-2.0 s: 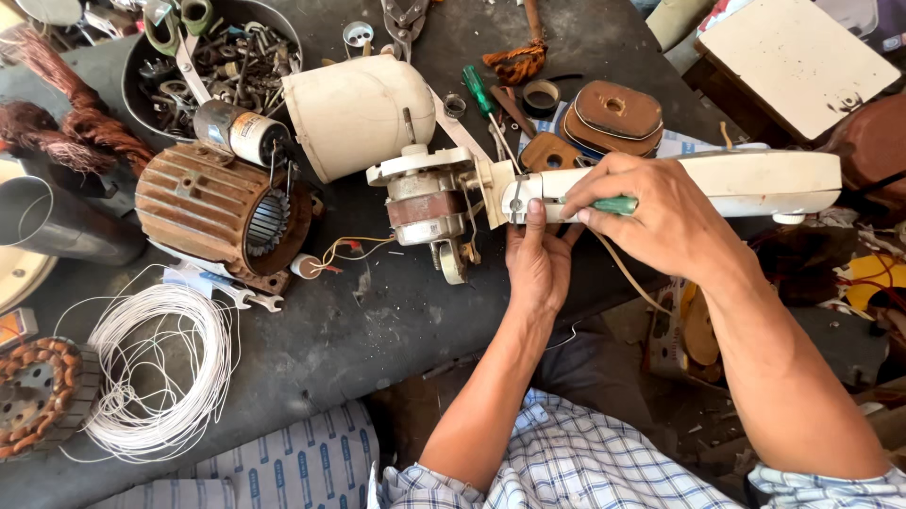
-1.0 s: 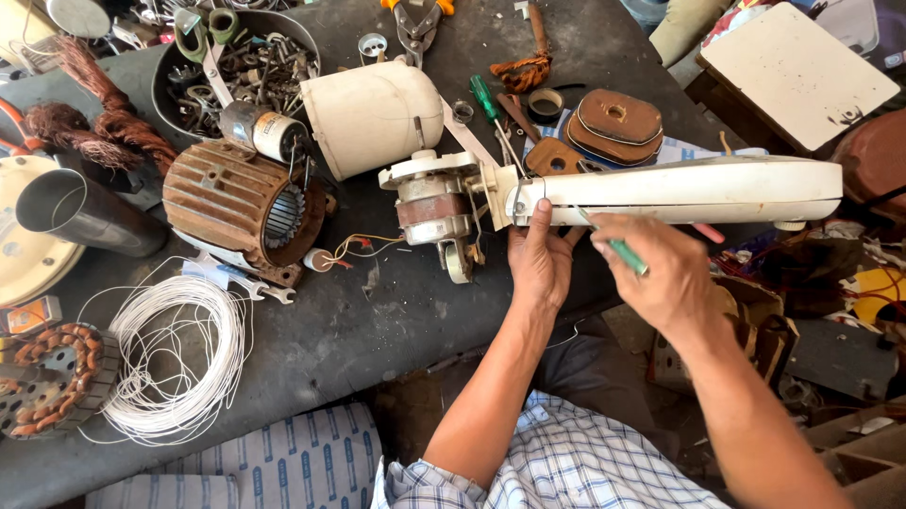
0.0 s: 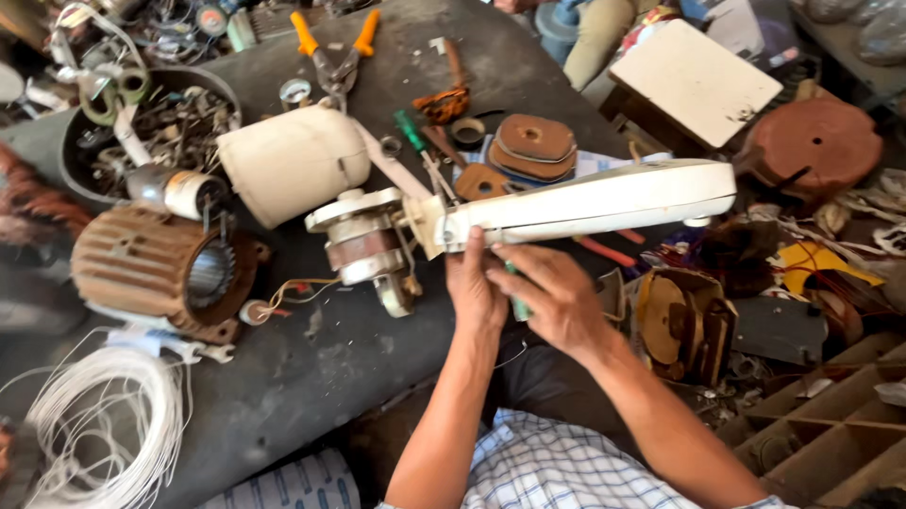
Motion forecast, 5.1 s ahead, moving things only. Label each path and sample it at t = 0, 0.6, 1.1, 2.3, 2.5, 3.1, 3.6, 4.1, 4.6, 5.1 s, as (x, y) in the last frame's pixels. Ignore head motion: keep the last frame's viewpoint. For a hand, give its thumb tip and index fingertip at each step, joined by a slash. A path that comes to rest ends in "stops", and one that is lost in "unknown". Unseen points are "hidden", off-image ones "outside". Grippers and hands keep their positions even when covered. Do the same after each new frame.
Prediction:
white fan body with exposed motor and cord: (521, 215) (523, 223) (527, 227) (531, 226) (527, 229) (538, 234) (555, 252) (571, 293) (585, 289) (568, 276)
green-handled tester screwdriver: (517, 294) (732, 249) (746, 198) (661, 272) (686, 278) (889, 269) (770, 280) (777, 351) (772, 352) (758, 329)
left hand: (474, 230)/(470, 217) (473, 241)/(460, 222) (477, 242)/(465, 224) (480, 242)/(465, 223) (477, 244)/(464, 225) (483, 245)/(473, 216) (486, 255)/(481, 236) (508, 281)/(495, 269) (537, 276)/(505, 258) (501, 274)/(493, 248)
right hand: (519, 289)/(494, 270) (728, 248)/(725, 231) (738, 196)/(718, 195) (652, 280)/(634, 269) (664, 295)/(664, 276) outside/(901, 266) (718, 301)/(743, 217) (722, 359)/(749, 279) (722, 357)/(732, 297) (725, 342)/(720, 293)

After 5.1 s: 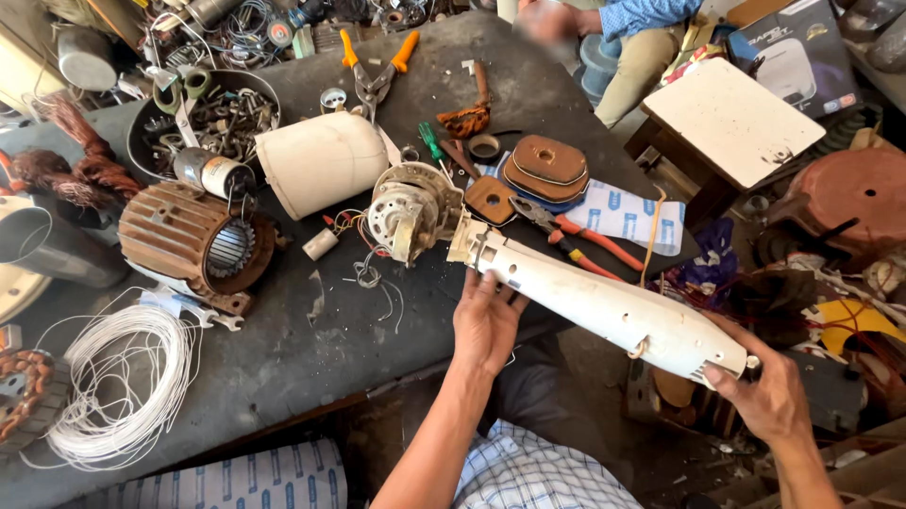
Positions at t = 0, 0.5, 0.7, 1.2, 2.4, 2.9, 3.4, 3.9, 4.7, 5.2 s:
white fan body with exposed motor and cord: (559, 287) (563, 275) (564, 269) (562, 271) (554, 257) (555, 257) (550, 257) (551, 273) (549, 267) (536, 269)
green-handled tester screwdriver: (750, 365) hidden hidden hidden (814, 409) (691, 301) (531, 221) (528, 231) (521, 232) (517, 233)
left hand: (489, 276)/(487, 251) (498, 247)/(503, 227) (512, 247)/(512, 221) (510, 242)/(518, 214) (514, 242)/(517, 217) (517, 242)/(523, 220) (516, 245)/(520, 220) (516, 242)/(518, 213) stops
right hand: (711, 372)/(718, 325) (730, 350)/(698, 347) (728, 354)/(703, 369) (722, 377)/(694, 371) (761, 406)/(772, 358) (720, 320)/(725, 294) (546, 246)/(542, 206) (524, 242)/(521, 215) (517, 235)/(523, 218) (508, 241)/(509, 206)

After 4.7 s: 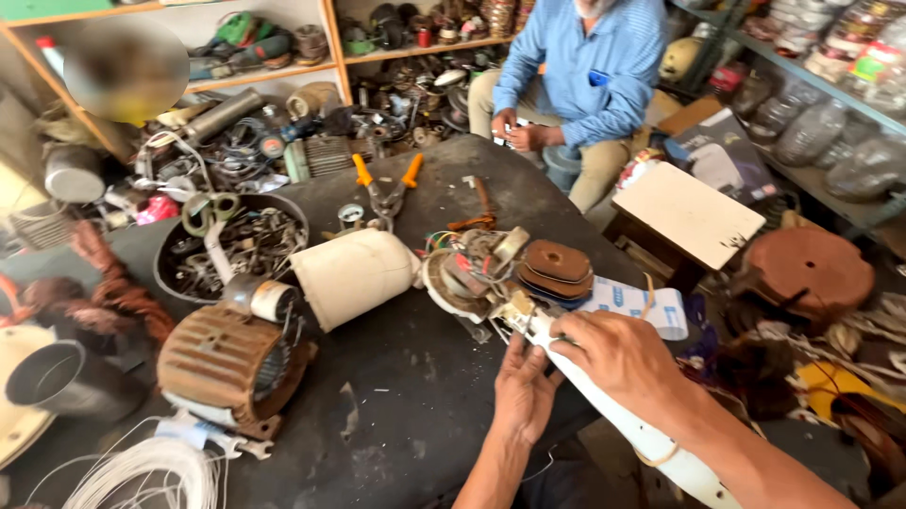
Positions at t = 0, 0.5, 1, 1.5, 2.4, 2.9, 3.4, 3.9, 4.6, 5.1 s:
right hand: (556, 349)/(559, 331) (551, 356)/(546, 322) (560, 359)/(553, 331) (563, 353)/(569, 337) (576, 350)/(570, 339) (566, 342)/(568, 339) (557, 350)/(554, 332) (559, 356)/(564, 351) (561, 355)/(533, 331) (562, 356)/(541, 328)

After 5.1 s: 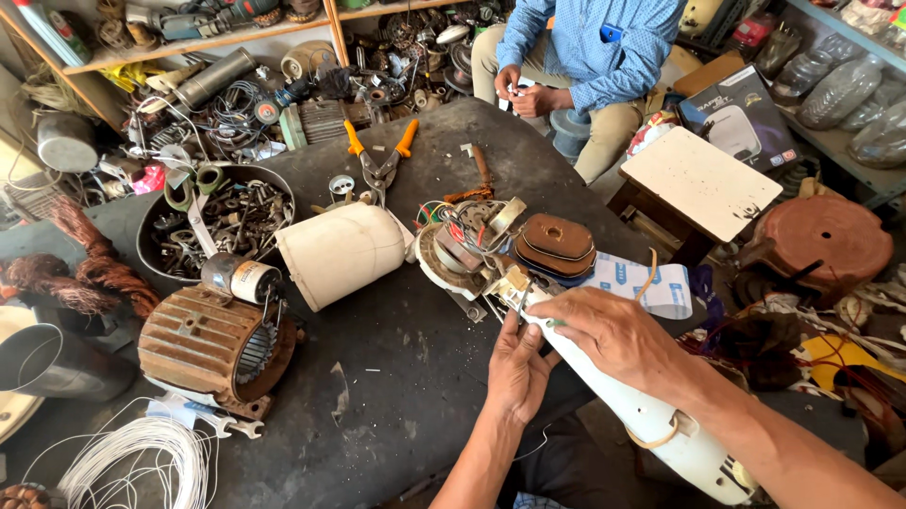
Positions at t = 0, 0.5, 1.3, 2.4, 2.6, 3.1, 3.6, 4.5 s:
green-handled tester screwdriver: (555, 324) (557, 319) (554, 321) (863, 309) (741, 283) (736, 317) (660, 346) (783, 369)
right hand: (560, 335)/(538, 306) (553, 334)/(531, 304) (556, 333)/(532, 306) (790, 274)/(784, 253) (726, 279)/(716, 277) (717, 287)/(711, 276) (637, 362)/(622, 326) (746, 359)/(733, 338)

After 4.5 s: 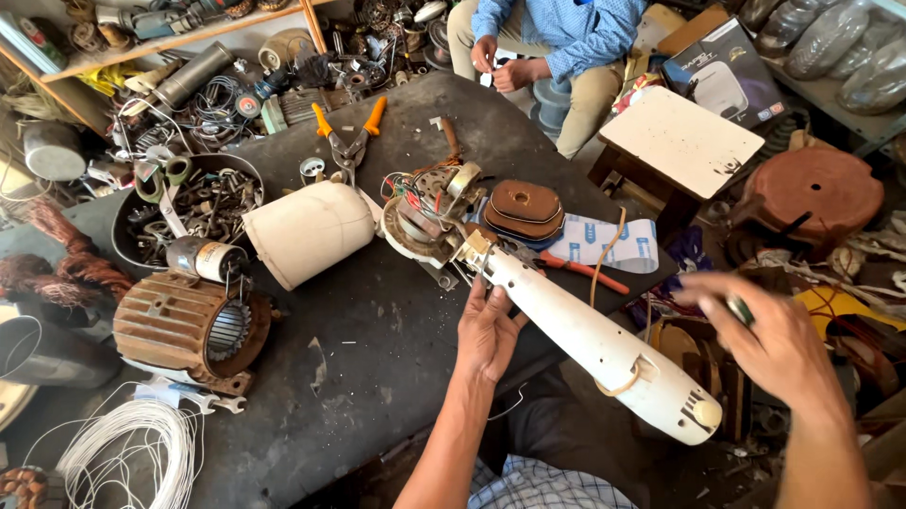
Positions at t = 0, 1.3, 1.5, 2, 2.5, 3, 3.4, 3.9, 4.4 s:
white fan body with exposed motor and cord: (551, 308) (563, 276) (562, 282) (586, 256) (577, 265) (576, 274) (572, 273) (550, 273) (548, 269)
green-handled tester screwdriver: (736, 307) (759, 386) (763, 401) (776, 368) (755, 388) (756, 392) (751, 391) (706, 384) (700, 379)
left hand: (501, 287)/(501, 260) (583, 325)/(582, 287) (577, 330)/(584, 290) (617, 286)/(602, 256) (607, 317)/(573, 271) (538, 389)/(499, 319) (479, 314)/(431, 262) (585, 338)/(550, 319) (614, 348)/(601, 326)
right hand: (700, 300)/(691, 282) (755, 380)/(720, 342) (699, 409)/(738, 335) (719, 363)/(743, 326) (710, 379)/(717, 333) (705, 381)/(714, 338) (706, 382)/(712, 339) (666, 376)/(677, 338) (662, 372)/(662, 339)

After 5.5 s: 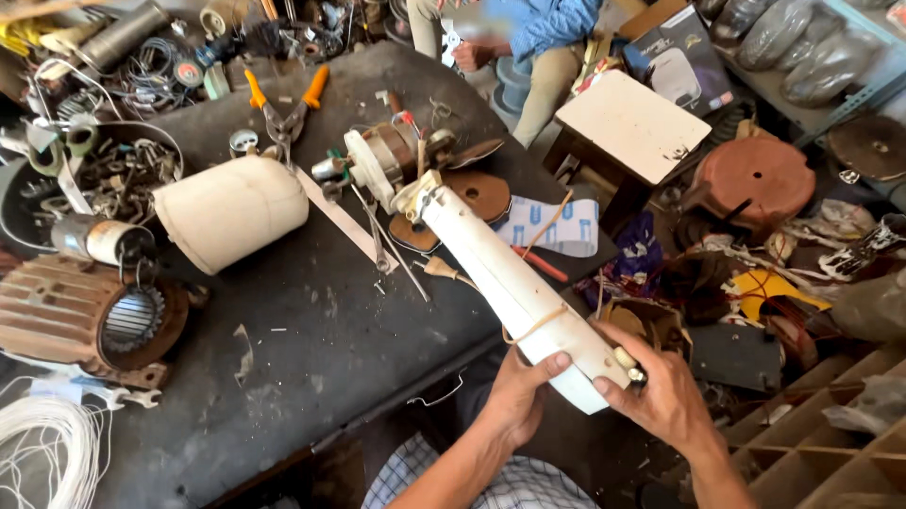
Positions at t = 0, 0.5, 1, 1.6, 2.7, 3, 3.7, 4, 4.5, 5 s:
white fan body with exposed motor and cord: (491, 264) (485, 256) (481, 255) (482, 251) (495, 260) (496, 257) (498, 261) (494, 255) (464, 269) (423, 296)
green-handled tester screwdriver: (636, 378) (626, 360) (560, 343) (644, 384) (643, 387) (640, 392) (641, 396) (662, 387) (671, 343) (557, 325)
left hand: (566, 358)/(554, 321) (561, 355)/(548, 320) (513, 331)/(540, 313) (529, 355)/(538, 314) (527, 390)/(511, 361) (574, 441)/(568, 415) (559, 339)/(541, 314) (565, 328)/(555, 307) (513, 365)/(523, 341) (428, 414)/(460, 381)
right hand: (596, 379)/(602, 324) (583, 373)/(593, 304) (545, 361)/(542, 327) (594, 419)/(618, 320) (599, 397)/(624, 330) (588, 402)/(626, 323) (616, 386)/(622, 325) (647, 397)/(636, 336) (641, 335)/(630, 316) (554, 334)/(563, 309)

